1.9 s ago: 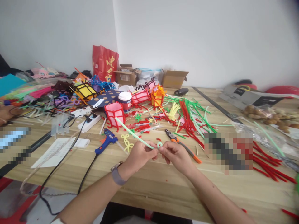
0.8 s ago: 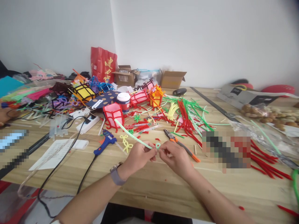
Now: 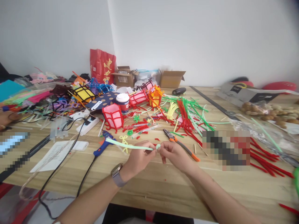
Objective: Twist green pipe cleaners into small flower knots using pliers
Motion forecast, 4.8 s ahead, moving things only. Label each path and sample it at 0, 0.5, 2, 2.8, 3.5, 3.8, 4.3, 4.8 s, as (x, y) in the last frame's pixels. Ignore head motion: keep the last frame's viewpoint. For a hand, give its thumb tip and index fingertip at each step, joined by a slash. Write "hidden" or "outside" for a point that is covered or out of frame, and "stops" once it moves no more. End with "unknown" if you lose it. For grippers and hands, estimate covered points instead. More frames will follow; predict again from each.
light green pipe cleaner: (142, 148) (143, 144) (152, 151) (159, 151) (151, 154) (150, 148) (153, 147) (154, 148)
left hand: (157, 150)/(155, 154) (157, 147)/(154, 151) (157, 143)/(155, 144) (153, 143)/(151, 150) (158, 144)/(156, 150) (159, 149)/(156, 153) (161, 147)/(159, 153) (165, 152)/(162, 152)
right hand: (156, 147)/(159, 155) (156, 145)/(158, 151) (152, 149)/(154, 153) (159, 143)/(161, 148) (159, 149)/(159, 149) (158, 152)/(162, 154) (159, 150)/(163, 151) (159, 148)/(164, 151)

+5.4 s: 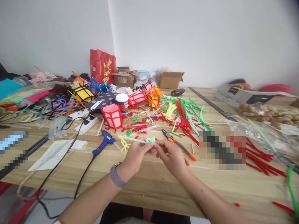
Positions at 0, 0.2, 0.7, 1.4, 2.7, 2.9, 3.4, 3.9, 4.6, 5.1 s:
light green pipe cleaner: (148, 142) (149, 142) (150, 142) (150, 140) (160, 153) (158, 157) (156, 150) (154, 148) (153, 144) (157, 141)
left hand: (156, 144)/(154, 147) (155, 143)/(154, 147) (156, 143)/(155, 147) (155, 142)/(152, 148) (160, 153)/(157, 151) (159, 152)/(158, 155) (155, 144)/(153, 148) (156, 142)/(153, 147) (158, 144)/(157, 148) (156, 142)/(156, 144)
right hand: (153, 145)/(154, 148) (153, 147)/(154, 150) (154, 144)/(155, 148) (155, 147)/(155, 148) (159, 151)/(165, 157) (157, 145)/(162, 153) (152, 151)/(155, 156) (154, 148)/(156, 153) (155, 150)/(157, 151) (156, 146)/(157, 148)

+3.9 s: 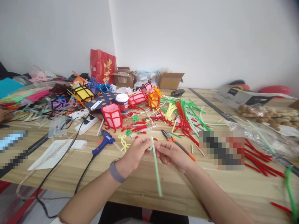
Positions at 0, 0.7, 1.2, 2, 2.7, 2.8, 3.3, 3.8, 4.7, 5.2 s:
light green pipe cleaner: (154, 148) (153, 144) (156, 141) (152, 144) (151, 143) (153, 142) (156, 152) (157, 160) (155, 152) (151, 142)
left hand: (156, 142)/(153, 147) (158, 144)/(156, 148) (156, 142)/(156, 144) (155, 143)/(154, 145) (156, 146)/(154, 146) (157, 144)/(156, 145) (156, 152)/(153, 156) (160, 162)/(159, 162) (158, 153)/(154, 156) (154, 143)/(152, 147)
right hand: (154, 148)/(156, 152) (154, 150)/(157, 151) (156, 146)/(157, 148) (155, 143)/(156, 144) (154, 143)/(155, 143) (155, 142)/(156, 143) (156, 145)/(152, 143) (154, 154)/(153, 155) (155, 147)/(155, 150) (155, 145)/(153, 144)

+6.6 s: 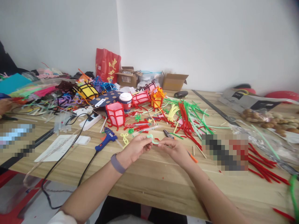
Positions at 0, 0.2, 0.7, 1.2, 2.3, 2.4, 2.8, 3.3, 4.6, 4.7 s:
light green pipe cleaner: (151, 139) (151, 139) (154, 140) (153, 141) (155, 149) (155, 148) (153, 146) (154, 146) (153, 146) (156, 148)
left hand: (155, 139)/(151, 143) (157, 140)/(153, 145) (159, 143)/(157, 144) (158, 141)/(155, 144) (161, 151)/(158, 152) (160, 151)/(157, 151) (155, 149)/(154, 151) (155, 148)/(152, 151) (154, 149)/(153, 151) (154, 149)/(156, 151)
right hand: (157, 145)/(155, 147) (156, 145)/(153, 144) (157, 145)/(155, 150) (158, 142)/(157, 144) (160, 151)/(161, 154) (160, 149)/(160, 153) (158, 146)/(157, 150) (159, 144)/(159, 149) (157, 146)/(157, 145) (157, 145)/(159, 144)

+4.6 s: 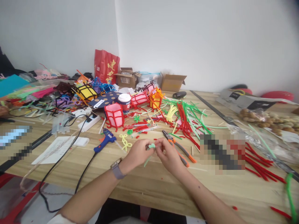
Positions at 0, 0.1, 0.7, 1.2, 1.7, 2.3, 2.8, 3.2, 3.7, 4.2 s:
light green pipe cleaner: (152, 146) (155, 148) (153, 147) (151, 147) (153, 142) (153, 151) (154, 152) (154, 153) (154, 155) (152, 155)
left hand: (153, 149)/(152, 152) (153, 150)/(154, 152) (153, 149)/(151, 151) (155, 149)/(150, 153) (156, 144)/(153, 144) (157, 146)/(155, 149) (159, 149)/(156, 153) (160, 151)/(157, 154) (160, 153)/(155, 155) (158, 155)/(154, 154)
right hand: (156, 146)/(156, 145) (156, 146)/(158, 144) (156, 145)/(160, 152) (156, 146)/(155, 149) (153, 146)/(155, 151) (155, 150)/(152, 151) (157, 153)/(157, 155) (158, 154)/(159, 155) (155, 156)/(159, 155) (154, 155)/(156, 156)

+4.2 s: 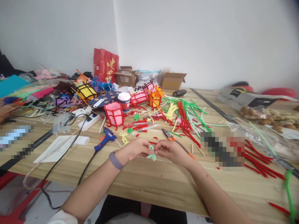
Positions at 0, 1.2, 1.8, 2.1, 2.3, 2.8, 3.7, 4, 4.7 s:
light green pipe cleaner: (152, 153) (151, 148) (152, 143) (153, 143) (154, 143) (153, 142) stops
left hand: (157, 153)/(154, 152) (154, 150)/(152, 146) (152, 147)/(156, 142) (153, 146)/(157, 140) (152, 145)/(156, 140) (152, 146)/(154, 138) (155, 142)/(155, 142) stops
right hand: (154, 152)/(156, 153) (154, 148)/(152, 150) (157, 146)/(155, 150) (154, 146)/(156, 151) (154, 142)/(158, 151) (155, 143)/(158, 148) (156, 141)/(156, 144) (157, 141)/(156, 144) (157, 146)/(157, 151)

